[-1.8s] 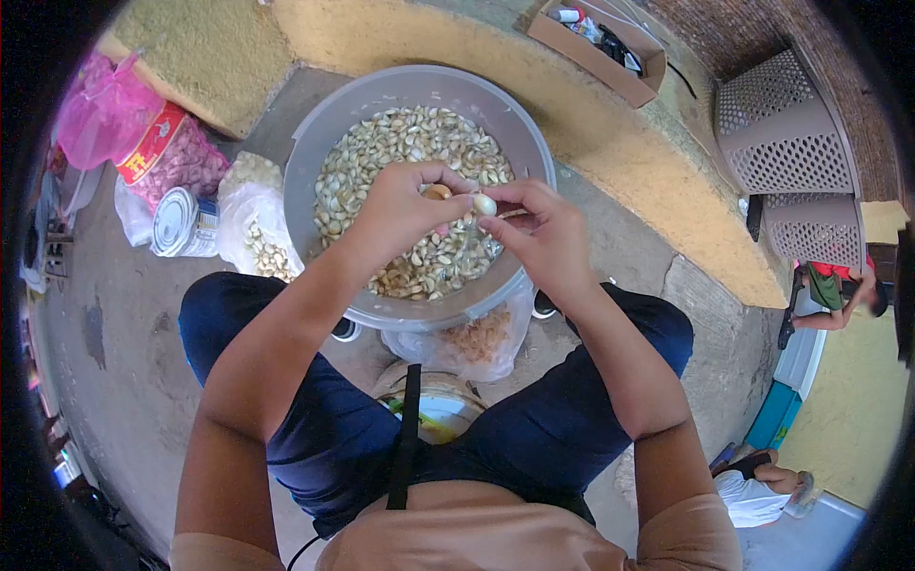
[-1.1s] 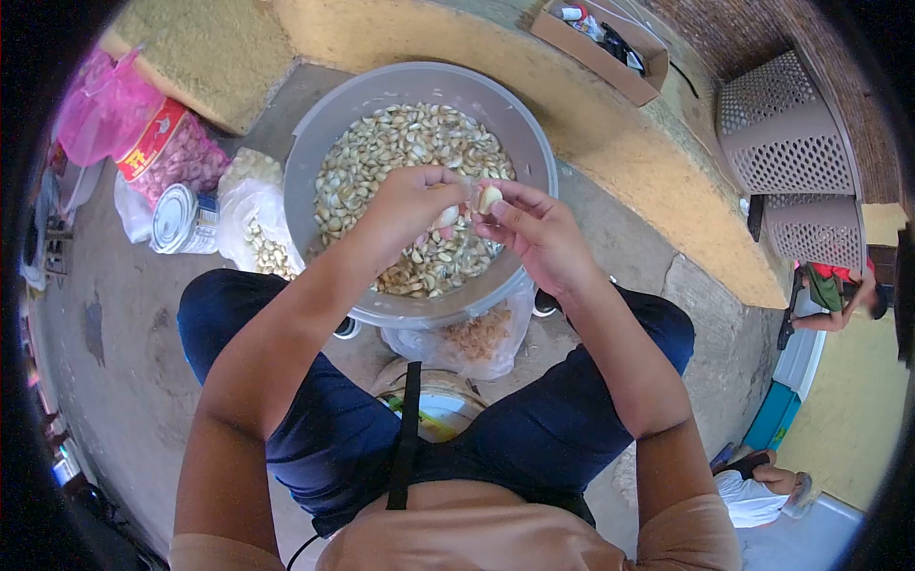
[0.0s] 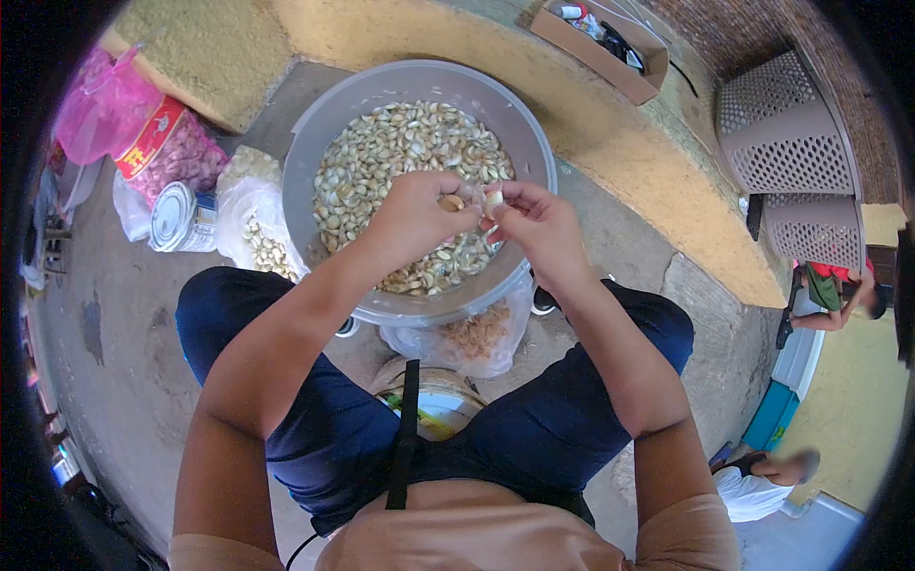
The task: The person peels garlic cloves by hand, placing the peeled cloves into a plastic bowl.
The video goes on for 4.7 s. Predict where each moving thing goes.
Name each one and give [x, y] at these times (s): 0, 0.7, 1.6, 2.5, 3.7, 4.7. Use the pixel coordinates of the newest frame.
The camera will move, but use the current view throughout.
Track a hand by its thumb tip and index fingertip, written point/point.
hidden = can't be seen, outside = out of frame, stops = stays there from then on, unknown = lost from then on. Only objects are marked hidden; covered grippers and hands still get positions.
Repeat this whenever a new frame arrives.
handful of garlic cloves: [450, 203] [444, 195] [448, 211] [431, 200] [404, 315] [396, 320]
left hand: [476, 211]/[471, 210] [470, 199]/[461, 193] [469, 190]/[470, 189] [447, 176]/[450, 182] [422, 279]/[437, 289] [404, 279]/[423, 289]
right hand: [491, 208]/[484, 195] [485, 217]/[483, 198] [487, 201]/[480, 183] [514, 203]/[489, 190] [493, 339]/[494, 326] [498, 323]/[504, 314]

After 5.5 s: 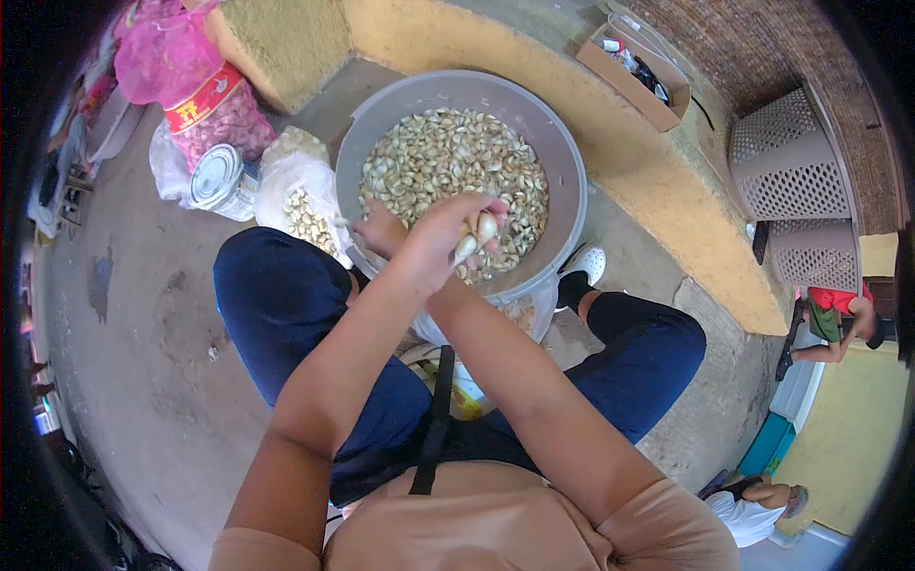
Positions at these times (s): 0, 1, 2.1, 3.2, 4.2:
garlic clove: hidden [510, 246] [522, 223] stops
handful of garlic cloves: [475, 237] [488, 255] [487, 253] [488, 215] [479, 244]
left hand: [485, 197]/[500, 212] [507, 206]/[520, 219] [514, 225]/[515, 229] [505, 222]/[498, 216] [502, 217]/[500, 222]
right hand: [355, 229]/[361, 208] [513, 266]/[515, 233] [537, 241]/[540, 236] [515, 236]/[509, 222] [527, 223]/[511, 213]

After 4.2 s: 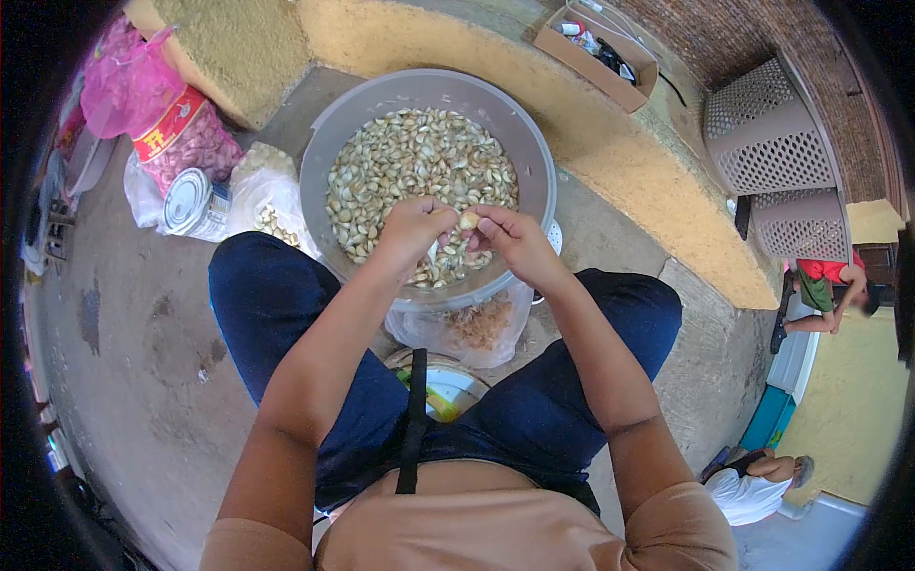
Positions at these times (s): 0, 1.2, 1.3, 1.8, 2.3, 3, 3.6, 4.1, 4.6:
garlic clove: [469, 220] [476, 233] [480, 232] [482, 228] [478, 223] [492, 227] [488, 224] [475, 224] [479, 216]
handful of garlic cloves: [433, 248] [430, 251] [433, 249] [443, 221] [426, 247] [426, 254] [452, 226] [457, 231] [445, 221]
left hand: [453, 219]/[453, 224] [452, 216]/[453, 219] [455, 217]/[455, 220] [472, 231]/[463, 225] [463, 222]/[458, 222] [465, 227]/[467, 218] [470, 233]/[468, 221] [474, 242]/[464, 230] [464, 225]/[460, 219]
right hand: [479, 223]/[464, 214] [473, 245]/[468, 222] [476, 248]/[466, 221] [479, 237]/[473, 212] [480, 231]/[467, 217] [494, 240]/[484, 219] [490, 239]/[479, 218] [479, 231]/[471, 216] [480, 227]/[472, 212]

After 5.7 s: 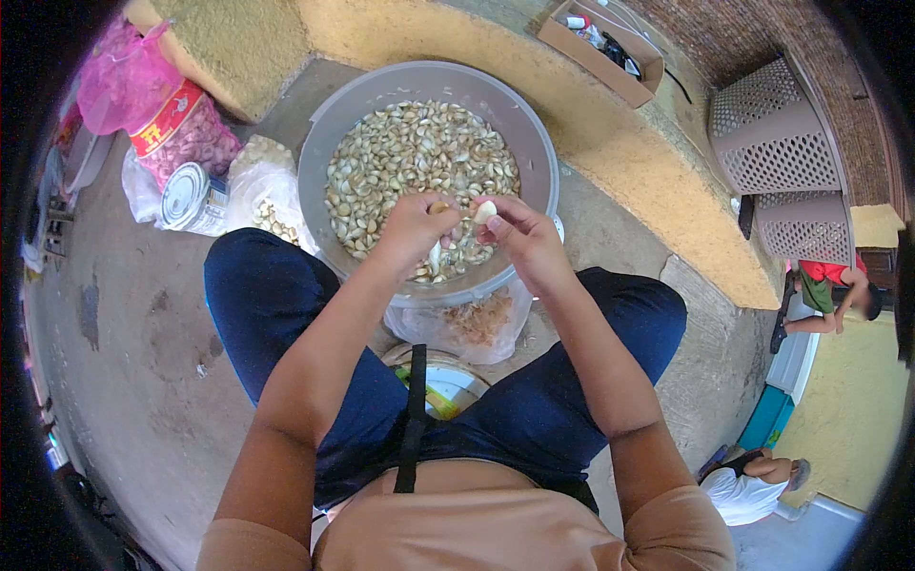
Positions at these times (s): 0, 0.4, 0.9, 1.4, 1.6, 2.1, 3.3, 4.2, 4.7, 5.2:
garlic clove: [486, 211] [485, 217] [495, 232] [518, 276] [518, 274] hidden hidden hidden hidden hidden
handful of garlic cloves: [435, 254] [439, 256] [455, 267] [466, 278] [464, 284] [460, 273] [427, 243] [449, 265] [444, 268] [444, 276]
left hand: [459, 217]/[461, 218] [469, 217]/[466, 226] [480, 239]/[476, 239] [496, 251]/[495, 249] [493, 257]/[492, 253] [491, 245]/[489, 245] [452, 184]/[466, 200] [469, 194]/[479, 230] [475, 199]/[471, 232] [477, 201]/[470, 237]
right hand: [488, 220]/[476, 204] [490, 225]/[477, 206] [503, 232]/[484, 216] [507, 237]/[502, 262] [500, 250]/[499, 264] [507, 256]/[506, 264] [384, 250]/[388, 239] [477, 227]/[482, 214] [487, 230]/[489, 222] [490, 235]/[497, 230]

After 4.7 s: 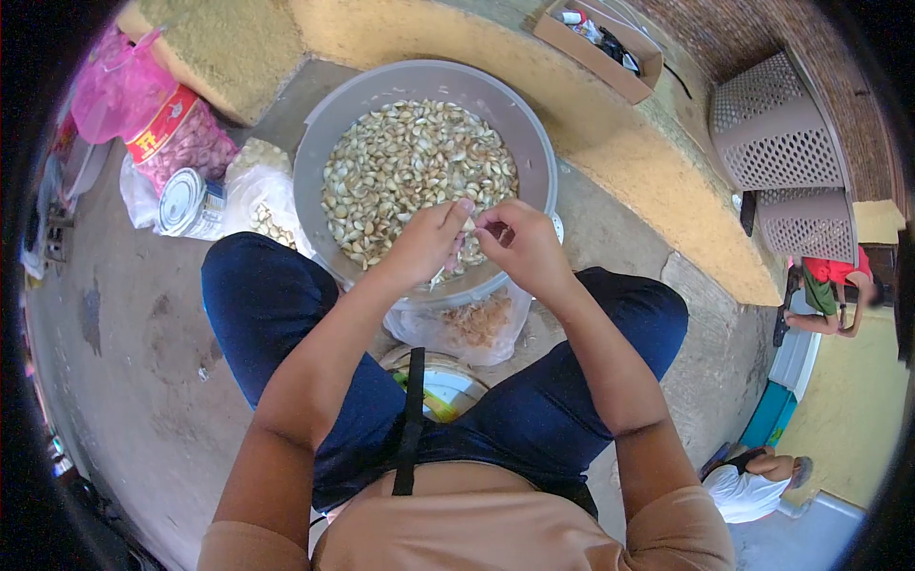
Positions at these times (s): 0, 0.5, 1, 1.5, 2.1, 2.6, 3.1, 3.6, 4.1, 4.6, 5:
left hand: [467, 203]/[465, 237] [470, 204]/[464, 241] [469, 208]/[470, 243] [483, 223]/[480, 240] [485, 226]/[484, 234] [475, 230]/[468, 239] [476, 232]/[470, 249] [476, 244]/[470, 257] [474, 208]/[477, 227] [481, 209]/[484, 234] [486, 224]/[474, 218]
right hand: [481, 235]/[483, 227] [483, 240]/[490, 235] [479, 237]/[487, 246] [485, 225]/[488, 234] [487, 222]/[493, 229] [493, 209]/[486, 214] [487, 222]/[486, 217] [485, 222]/[480, 231] [488, 225]/[488, 214] [493, 218]/[494, 216] [492, 213]/[496, 211]

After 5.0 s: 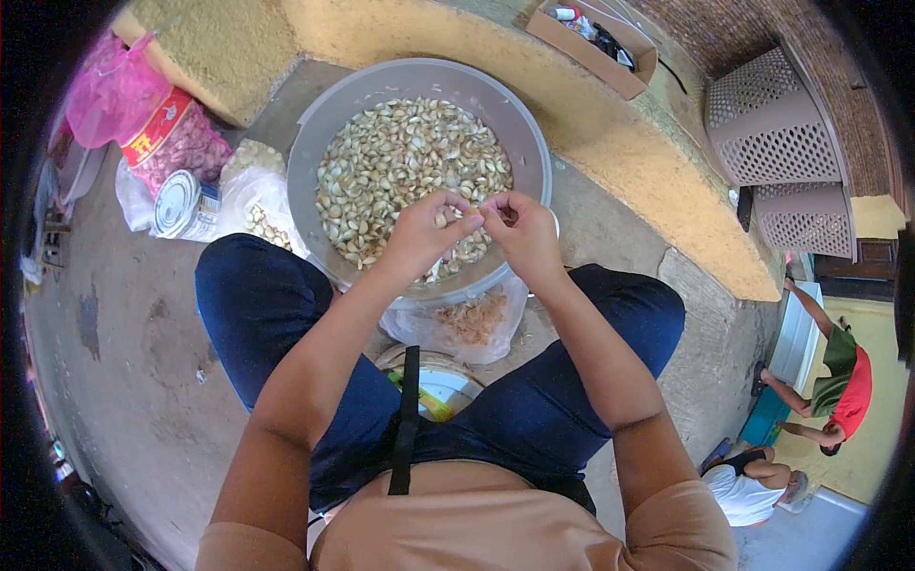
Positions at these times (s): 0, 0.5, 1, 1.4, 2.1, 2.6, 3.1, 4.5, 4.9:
left hand: [478, 222]/[466, 216] [471, 223]/[470, 232] [471, 217]/[471, 235] [471, 216]/[471, 234] [468, 214]/[474, 224] [464, 210]/[470, 221] [470, 217]/[474, 232] [471, 211]/[480, 229] [476, 233]/[476, 243]
right hand: [484, 211]/[488, 209] [485, 207]/[489, 203] [481, 214]/[487, 206] [485, 214]/[486, 207] [487, 210]/[486, 210] [481, 225]/[487, 211] [486, 228]/[491, 223] [490, 219]/[493, 213] [501, 201]/[502, 201]

